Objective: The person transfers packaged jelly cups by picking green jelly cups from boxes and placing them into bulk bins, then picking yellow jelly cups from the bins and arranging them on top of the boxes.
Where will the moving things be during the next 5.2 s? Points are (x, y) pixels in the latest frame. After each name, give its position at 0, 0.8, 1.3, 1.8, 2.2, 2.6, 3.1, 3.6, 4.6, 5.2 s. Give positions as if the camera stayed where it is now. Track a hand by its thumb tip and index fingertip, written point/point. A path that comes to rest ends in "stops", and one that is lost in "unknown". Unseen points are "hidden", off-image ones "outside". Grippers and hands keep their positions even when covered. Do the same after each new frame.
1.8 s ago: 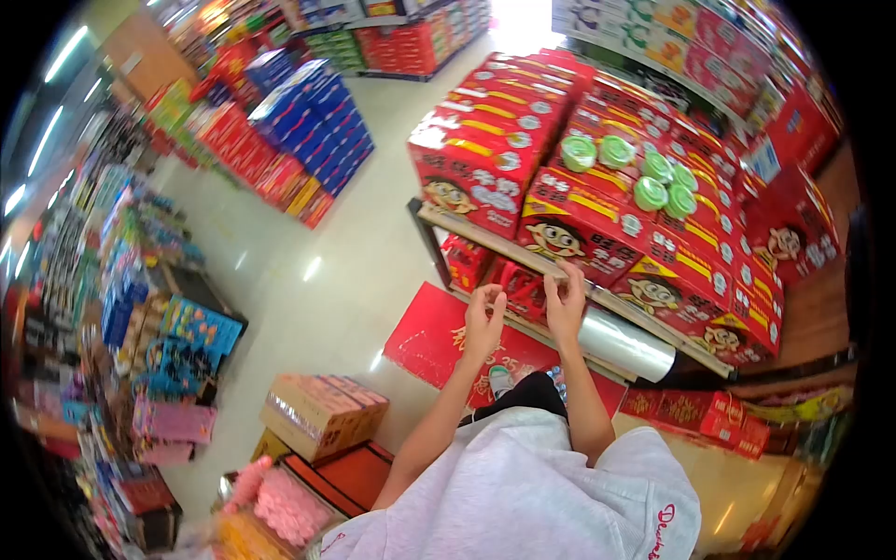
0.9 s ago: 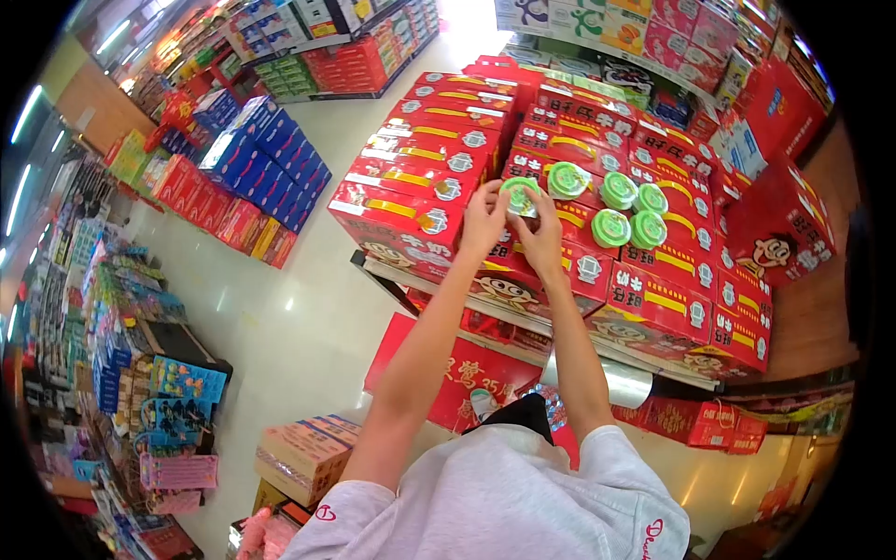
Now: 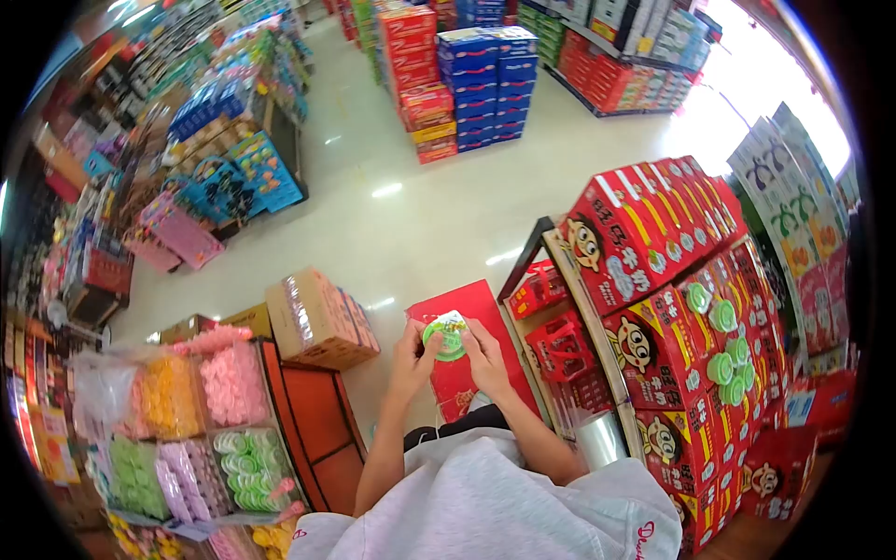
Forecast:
green jelly cup: (447, 336) (275, 392) (229, 434) (259, 455) (254, 444) hidden hidden hidden hidden hidden
green jelly cup: (697, 297) (697, 297) (697, 297) (697, 297) (697, 297) (697, 297) (697, 297) (697, 297) (695, 299) (565, 336)
left hand: (438, 334)/(431, 340) (271, 403)/(263, 404) (224, 438)/(223, 443) (246, 463)/(255, 460) (243, 448)/(255, 451) (266, 398)/(264, 392) (391, 377)/(388, 365) (516, 374)/(518, 360) (689, 292)/(686, 274) (554, 337)/(558, 318)
right hand: (465, 334)/(455, 321) (274, 388)/(270, 381) (219, 425)/(217, 423) (247, 456)/(246, 455) (244, 448)/(238, 444) (307, 398)/(307, 395) (410, 364)/(407, 359) (558, 369)/(560, 358) (687, 309)/(705, 306) (563, 348)/(578, 327)

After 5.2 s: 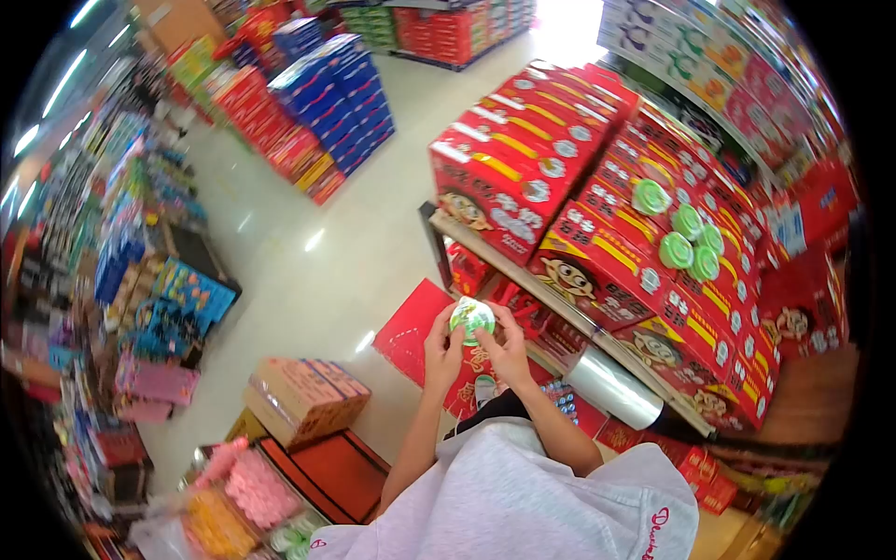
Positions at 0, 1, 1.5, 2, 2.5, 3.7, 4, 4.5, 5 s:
green jelly cup: (472, 321) (287, 495) (287, 538) (298, 537) (299, 537) hidden hidden hidden hidden
left hand: (462, 328)/(458, 307) (281, 504)/(275, 496) (290, 539)/(288, 543) (295, 537)/(300, 539) (299, 535)/(305, 536) (387, 395)/(386, 387) (462, 358)/(462, 347) (631, 287)/(632, 277) (676, 247)/(671, 230)
right hand: (477, 332)/(483, 304) (289, 486)/(282, 483) (280, 532)/(277, 532) (287, 534)/(286, 532) (294, 537)/(284, 535) (414, 381)/(405, 376) (500, 338)/(500, 327) (661, 284)/(676, 274) (665, 269)/(695, 261)

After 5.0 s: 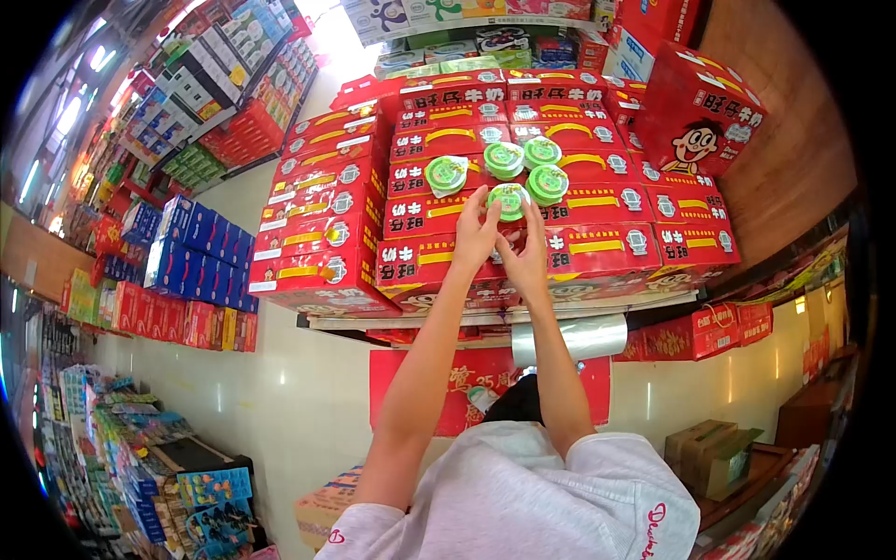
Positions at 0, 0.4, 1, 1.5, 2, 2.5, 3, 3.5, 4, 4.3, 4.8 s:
green jelly cup: (508, 202) (493, 260) (356, 432) (345, 543) outside outside outside outside outside outside hidden
left hand: (498, 203)/(486, 187) (478, 260)/(480, 246) (344, 441)/(339, 427) (341, 550)/(334, 542) outside outside outside outside outside outside outside
right hand: (497, 237)/(524, 200) (497, 269)/(511, 237) (349, 436)/(338, 423) (338, 550)/(325, 543) outside outside outside outside outside outside outside

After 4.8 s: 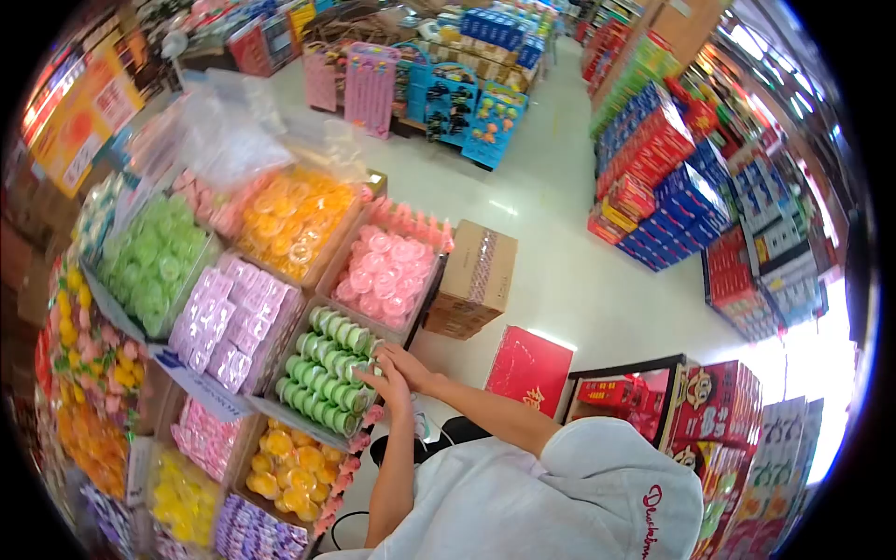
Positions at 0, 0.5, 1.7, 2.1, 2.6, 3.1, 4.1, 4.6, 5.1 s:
green jelly cup: (708, 509) (708, 509) (708, 509) (708, 511) (701, 507) (681, 427) (464, 349) (367, 349) (378, 354)
left hand: (381, 357)/(355, 367) (519, 342)/(517, 336) (695, 474)/(691, 475) (715, 507)/(718, 502) (709, 500)/(710, 497) (689, 422)/(689, 418) (464, 353)/(453, 346) (375, 352)/(355, 356) (387, 356)/(367, 351)
right hand: (382, 372)/(374, 358) (519, 359)/(516, 353) (700, 484)/(701, 482) (710, 509)/(712, 517) (708, 508)/(711, 515) (693, 433)/(696, 429) (481, 350)/(484, 338) (380, 346)/(381, 341) (379, 339)/(378, 335)

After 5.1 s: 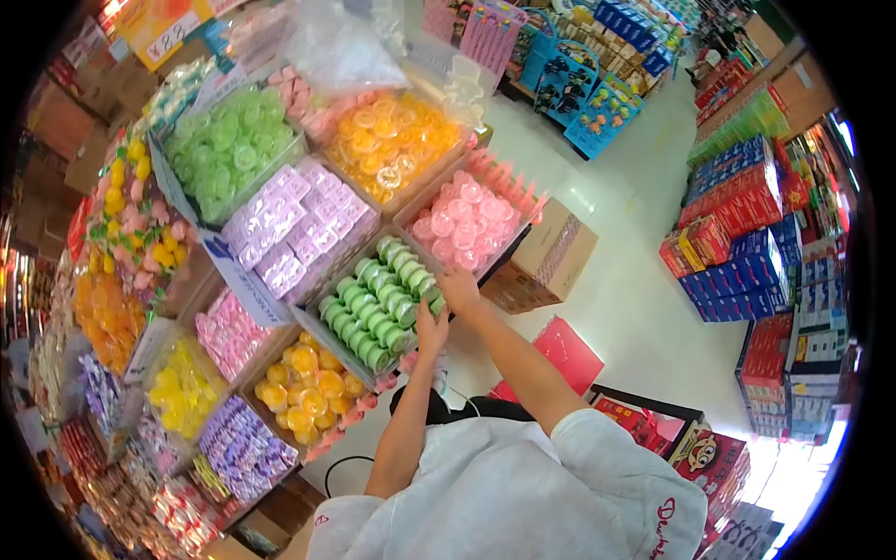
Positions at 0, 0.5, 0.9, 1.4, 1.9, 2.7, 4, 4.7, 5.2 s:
green jelly cup: (435, 301) (456, 306) hidden hidden hidden hidden hidden hidden hidden
green jelly cup: outside outside outside outside outside outside (654, 432) (528, 344) (415, 319)
left hand: (445, 307)/(426, 295) (450, 307)/(440, 288) (553, 345)/(555, 332) (633, 440)/(635, 433) (651, 522)/(652, 520) outside (661, 433)/(664, 422) (523, 347)/(522, 330) (430, 334)/(412, 319)
right hand: (442, 287)/(442, 283) (472, 310)/(470, 295) (563, 375)/(567, 367) (637, 440)/(640, 436) (653, 538)/(655, 537) outside (659, 442)/(668, 435) (536, 348)/(537, 335) (427, 320)/(417, 306)

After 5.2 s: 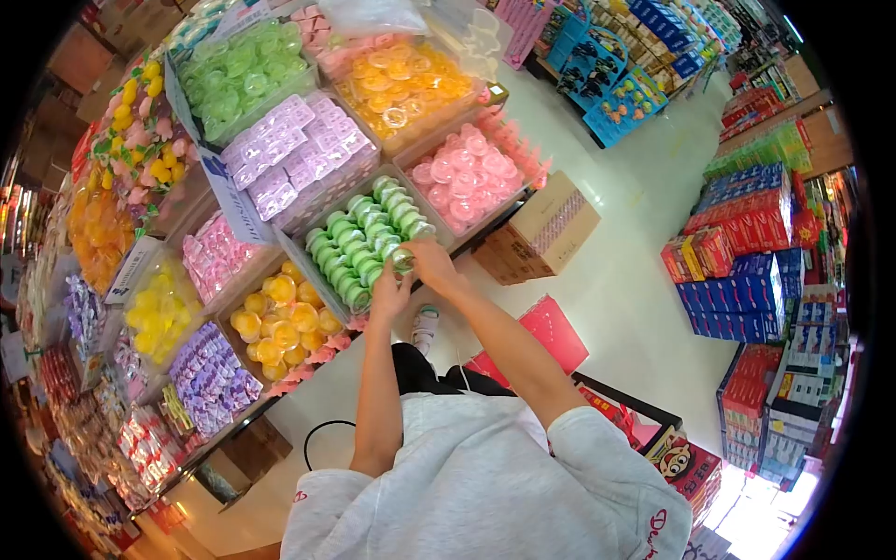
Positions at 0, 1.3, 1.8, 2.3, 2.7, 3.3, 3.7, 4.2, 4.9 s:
green jelly cup: outside outside outside outside outside outside (607, 542) (632, 459) (585, 341)
left hand: (413, 276)/(397, 260) (537, 307)/(539, 290) (608, 425)/(615, 415) (603, 528)/(610, 528) outside outside (613, 541)/(616, 539) (637, 458)/(642, 449) (584, 337)/(589, 321)
right hand: (413, 262)/(404, 247) (540, 339)/(537, 334) (613, 436)/(615, 429) (601, 541)/(604, 538) outside outside (601, 548)/(614, 553) (630, 468)/(642, 462) (587, 349)/(598, 333)

